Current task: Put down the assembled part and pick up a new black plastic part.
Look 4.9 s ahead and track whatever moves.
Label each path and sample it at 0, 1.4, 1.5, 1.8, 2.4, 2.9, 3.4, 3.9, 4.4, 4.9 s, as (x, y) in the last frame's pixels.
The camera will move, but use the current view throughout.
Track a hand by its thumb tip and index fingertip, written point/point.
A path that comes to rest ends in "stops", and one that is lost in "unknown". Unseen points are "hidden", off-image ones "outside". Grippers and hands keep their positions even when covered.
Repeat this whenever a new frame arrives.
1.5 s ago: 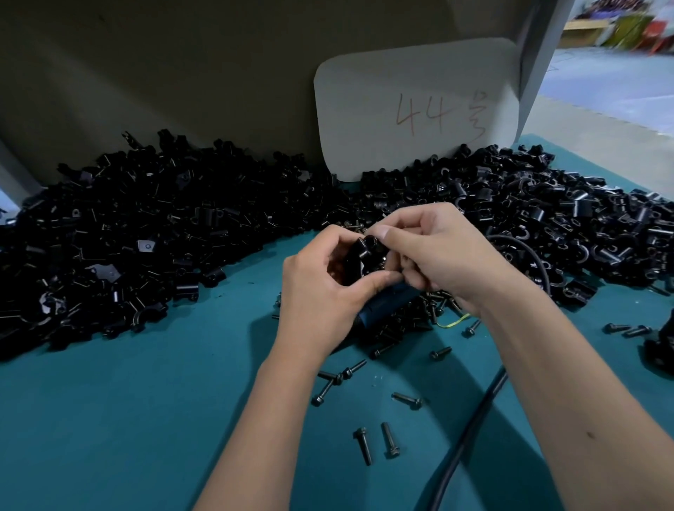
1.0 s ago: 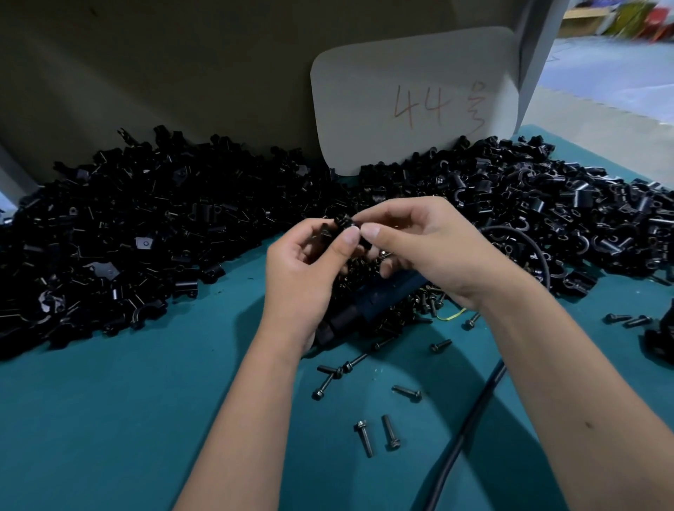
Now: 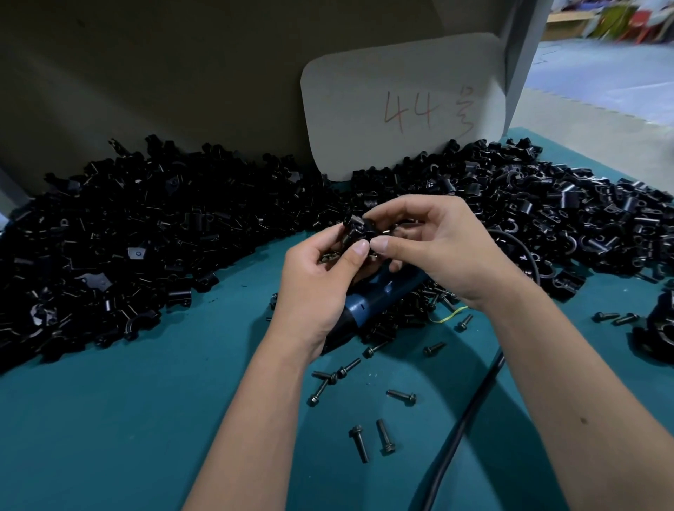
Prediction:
black plastic clamp part: (356, 236) (408, 293) (413, 297) (421, 295) (428, 297) (422, 301) (431, 306) (408, 309) (401, 308) (409, 313)
metal screw: hidden (451, 278) (450, 280) (446, 284) (440, 290) (436, 294) hidden hidden hidden hidden
left hand: (362, 245)/(368, 225) (422, 290)/(420, 274) (422, 300)/(418, 281) (428, 297)/(420, 273) (434, 299)/(426, 273) (427, 299)/(432, 284) (432, 309)/(440, 291) (411, 309)/(405, 286) (408, 309)/(403, 290) (412, 314)/(409, 292)
right hand: (374, 244)/(369, 221) (467, 268)/(459, 275) (462, 277)/(455, 279) (458, 279)/(450, 279) (448, 277)/(455, 308) (445, 290)/(442, 292) (458, 270)/(461, 324) (434, 283)/(441, 320) (422, 285)/(434, 318) (426, 282)/(447, 343)

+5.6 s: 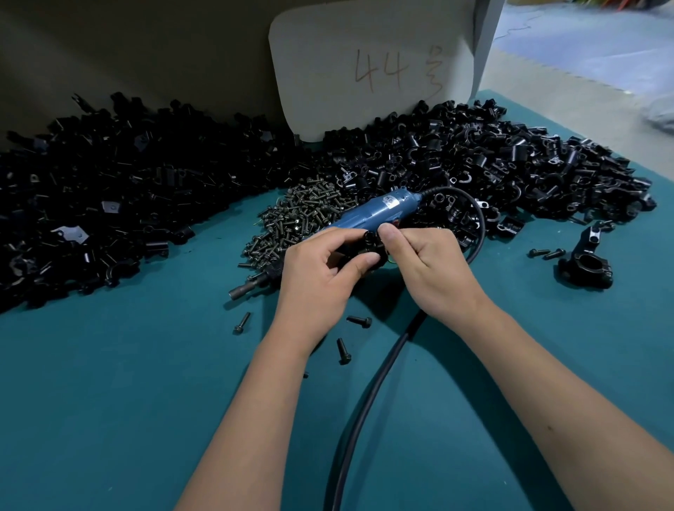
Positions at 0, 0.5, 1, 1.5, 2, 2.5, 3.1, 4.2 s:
black plastic clamp part: (364, 249) (337, 225) (342, 220) (367, 238) (365, 234) (371, 230) (368, 230) (366, 230)
metal screw: (359, 320) (368, 279) (377, 239) (382, 233) (388, 226) hidden hidden hidden
left hand: (371, 255)/(367, 234) (327, 217)/(334, 217) (365, 236)/(343, 212) (386, 252)/(371, 228) (383, 249)/(372, 221) (386, 245)/(379, 227) stops
right hand: (383, 222)/(404, 270) (359, 294)/(384, 298) (381, 237)/(389, 243) (396, 217)/(404, 227) (392, 218)/(386, 228) (397, 217)/(389, 222) (396, 214)/(381, 207) (396, 212)/(371, 210)

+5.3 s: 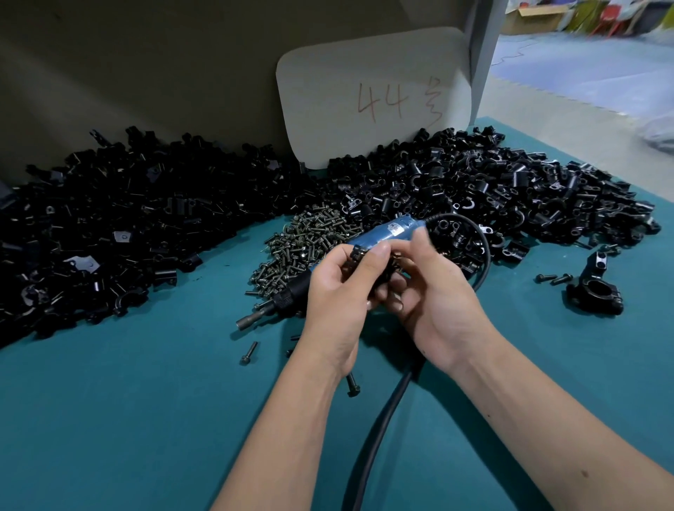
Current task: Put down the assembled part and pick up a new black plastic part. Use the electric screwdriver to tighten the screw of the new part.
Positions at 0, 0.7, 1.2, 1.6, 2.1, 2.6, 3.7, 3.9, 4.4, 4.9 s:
black plastic clamp part: (371, 266) (300, 255) (263, 250) (250, 254) (269, 262) (299, 262) (299, 257) (307, 260) (312, 263) (314, 267)
blue electric screwdriver: (366, 239) (349, 260) (402, 216) (387, 204) (382, 188) (406, 180) (457, 126) (456, 129) (448, 131) (442, 129)
left hand: (383, 247)/(384, 263) (309, 232)/(299, 246) (270, 221)/(268, 247) (239, 223)/(242, 233) (278, 243)/(266, 253) (304, 235)/(305, 238) (320, 244)/(302, 245) (325, 248)/(310, 248) (328, 252)/(315, 251) (327, 256)/(315, 257)
right hand: (409, 231)/(374, 247) (370, 237)/(378, 256) (374, 202)/(385, 215) (371, 185)/(382, 181) (356, 160)/(371, 168) (368, 148)/(394, 156) (449, 53)/(458, 83) (444, 65)/(458, 84) (431, 69)/(444, 86) (424, 79)/(442, 94)

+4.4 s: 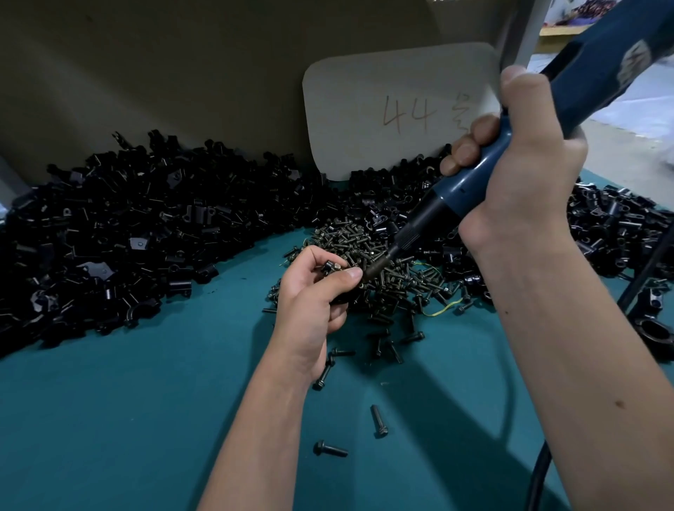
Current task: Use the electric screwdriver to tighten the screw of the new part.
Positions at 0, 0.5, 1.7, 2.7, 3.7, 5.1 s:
black plastic clamp part: (339, 286) (341, 290) (328, 293) (342, 286) (346, 287) (368, 281)
blue electric screwdriver: (508, 153) (504, 151) (525, 141) (526, 169) (520, 174) (550, 185)
left hand: (357, 275)/(343, 272) (356, 279)/(343, 279) (348, 283)/(332, 281) (375, 281)/(372, 281) (376, 279)/(376, 282) (385, 291)/(371, 264)
right hand: (490, 84)/(501, 103) (481, 95)/(503, 112) (522, 35)/(520, 89) (533, 103)/(533, 137) (502, 123)/(514, 147) (552, 130)/(553, 160)

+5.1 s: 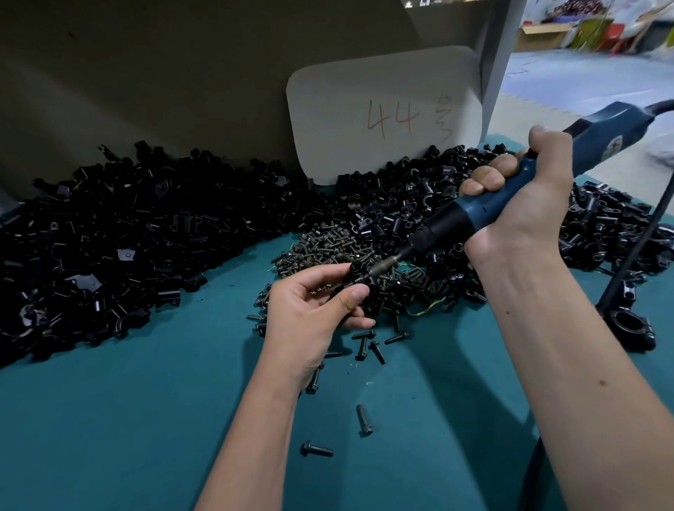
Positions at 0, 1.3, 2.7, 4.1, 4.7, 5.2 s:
black plastic clamp part: (350, 284) (340, 288) (345, 295) (347, 297) (343, 295) (305, 285)
blue electric screwdriver: (519, 185) (504, 164) (486, 186) (489, 180) (486, 180) (499, 207)
left hand: (366, 293)/(353, 268) (370, 284)/(372, 265) (371, 293)/(366, 294) (376, 295)/(370, 298) (373, 290)/(367, 293) (323, 265)/(321, 273)
right hand: (519, 133)/(520, 162) (502, 107)/(503, 144) (476, 145)/(487, 170) (469, 144)/(482, 164) (474, 133)/(482, 161) (494, 152)/(495, 176)

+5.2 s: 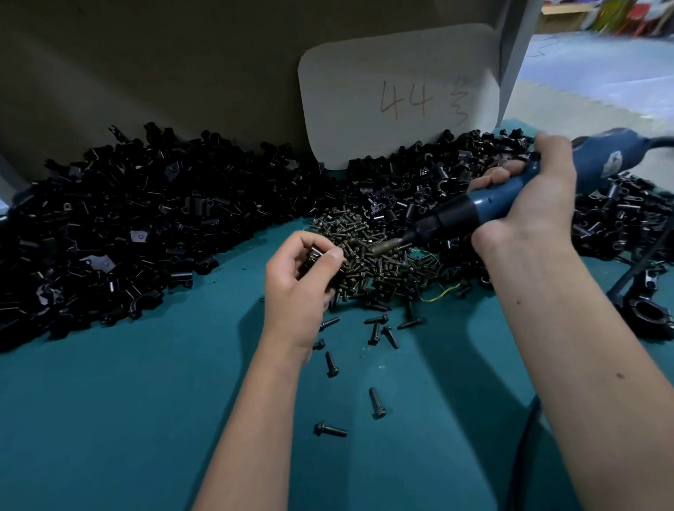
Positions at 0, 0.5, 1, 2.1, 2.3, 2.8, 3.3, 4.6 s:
black plastic clamp part: (319, 268) (345, 277) (343, 282) (338, 288) (341, 289) (338, 277) (344, 281) (305, 271)
blue electric screwdriver: (520, 192) (505, 169) (494, 170) (476, 158) (483, 166) (495, 163) (492, 160) (433, 212)
left hand: (338, 248)/(336, 256) (352, 254)/(361, 263) (345, 258)/(359, 266) (335, 263)/(346, 266) (339, 263)/(352, 268) (341, 256)/(351, 259) (339, 257)/(351, 263) (284, 248)/(303, 252)
right hand: (518, 133)/(517, 159) (491, 114)/(502, 143) (476, 124)/(490, 145) (447, 120)/(464, 138) (454, 134)/(475, 147) (475, 130)/(498, 140) (466, 126)/(490, 133) (398, 173)/(422, 178)

